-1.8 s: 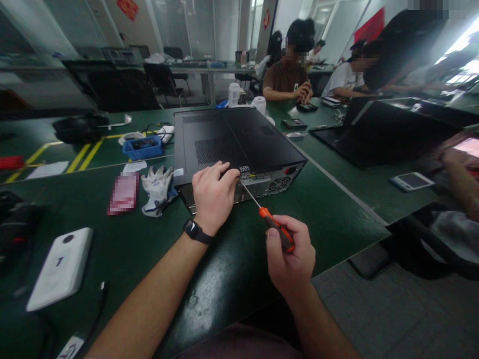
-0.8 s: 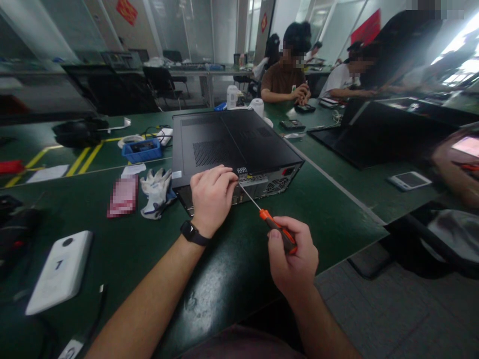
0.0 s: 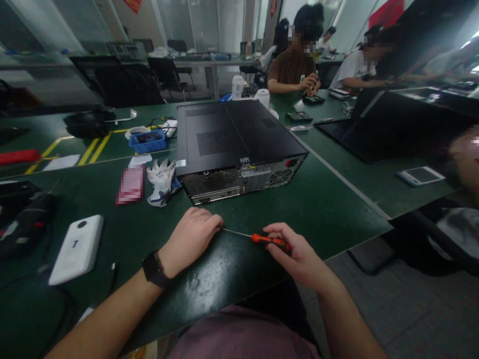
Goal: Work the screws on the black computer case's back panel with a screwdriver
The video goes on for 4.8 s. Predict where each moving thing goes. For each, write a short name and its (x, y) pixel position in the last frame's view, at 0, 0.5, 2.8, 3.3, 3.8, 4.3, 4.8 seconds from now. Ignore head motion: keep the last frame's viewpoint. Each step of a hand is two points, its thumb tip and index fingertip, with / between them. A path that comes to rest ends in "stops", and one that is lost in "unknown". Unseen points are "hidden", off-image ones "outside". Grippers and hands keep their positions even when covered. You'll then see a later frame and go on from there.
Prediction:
orange and black screwdriver: (257, 238) (248, 252) (249, 256) stops
black computer case: (235, 145) (235, 145) (275, 159) (326, 144) (327, 141) (330, 139) (331, 137)
left hand: (218, 227)/(220, 229) (209, 250)/(208, 253) (232, 176)/(230, 173) (288, 154)/(283, 156) (303, 145)/(291, 134) (313, 159)/(307, 141) (312, 158)/(307, 149)
right hand: (269, 244)/(263, 233) (263, 255)/(253, 253) (349, 165)/(333, 173) unknown

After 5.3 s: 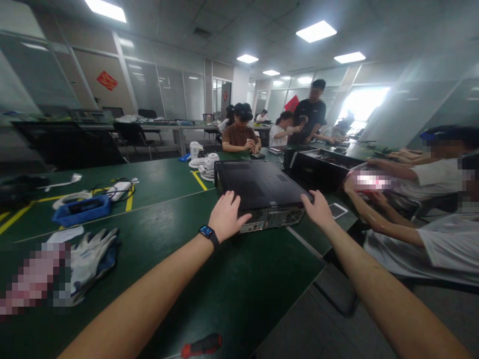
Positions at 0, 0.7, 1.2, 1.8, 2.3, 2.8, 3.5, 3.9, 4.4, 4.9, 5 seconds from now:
black computer case: (260, 192) (244, 204) (213, 215) (171, 224) (169, 220) (167, 216) (167, 217) (166, 220) (166, 216) stops
left hand: (249, 215)/(241, 197) (200, 210)/(202, 204) (153, 242)/(152, 229) (91, 278)/(86, 263) (98, 275)/(90, 261) (97, 267)/(87, 256) (97, 265)/(88, 256) (93, 268)/(86, 258) (96, 264)/(88, 254) (93, 267)/(84, 256) (93, 267)/(84, 256)
right hand: (299, 196)/(303, 192) (294, 222)/(293, 219) (269, 232)/(270, 225) (232, 228)/(236, 220) (228, 225)/(236, 216) (224, 220)/(235, 213) (223, 219)/(234, 213) (222, 221)/(232, 215) (221, 215)/(231, 209) stops

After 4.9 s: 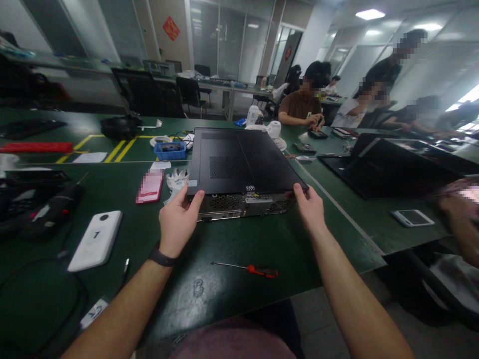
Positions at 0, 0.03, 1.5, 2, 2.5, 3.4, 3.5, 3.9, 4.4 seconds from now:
orange and black screwdriver: (251, 268) (251, 268) (250, 267) (253, 266) (252, 265) (278, 244) (285, 239) (277, 236) (268, 234)
left hand: (201, 193)/(190, 184) (201, 193)/(190, 184) (210, 258)/(210, 262) (211, 259)/(212, 260) (213, 258)/(213, 261) (243, 217)/(238, 219) (249, 208)/(244, 211) (251, 198)/(248, 202) (245, 195)/(247, 200)
right hand: (295, 184)/(296, 185) (296, 184)/(296, 185) (259, 271)/(255, 266) (260, 270)/(257, 267) (259, 269)/(255, 266) (285, 248)/(281, 242) (290, 243)/(290, 238) (280, 243)/(279, 240) (270, 244)/(271, 240)

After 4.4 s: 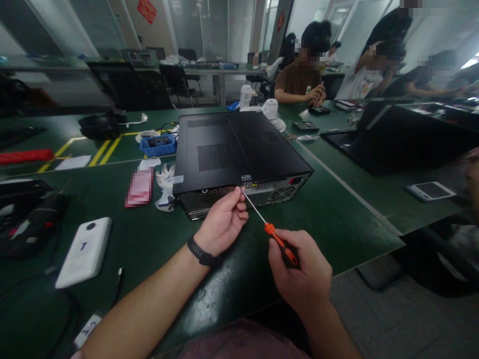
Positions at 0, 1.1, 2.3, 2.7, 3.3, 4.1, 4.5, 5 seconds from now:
orange and black screwdriver: (270, 229) (271, 224) (269, 215) stops
left hand: (241, 186)/(244, 191) (228, 188)/(224, 180) (235, 182)/(236, 168) stops
right hand: (274, 240)/(275, 235) (283, 238)/(285, 231) (275, 232)/(281, 225) (281, 225)/(282, 219) (278, 232)/(283, 222) (283, 231)/(282, 221) stops

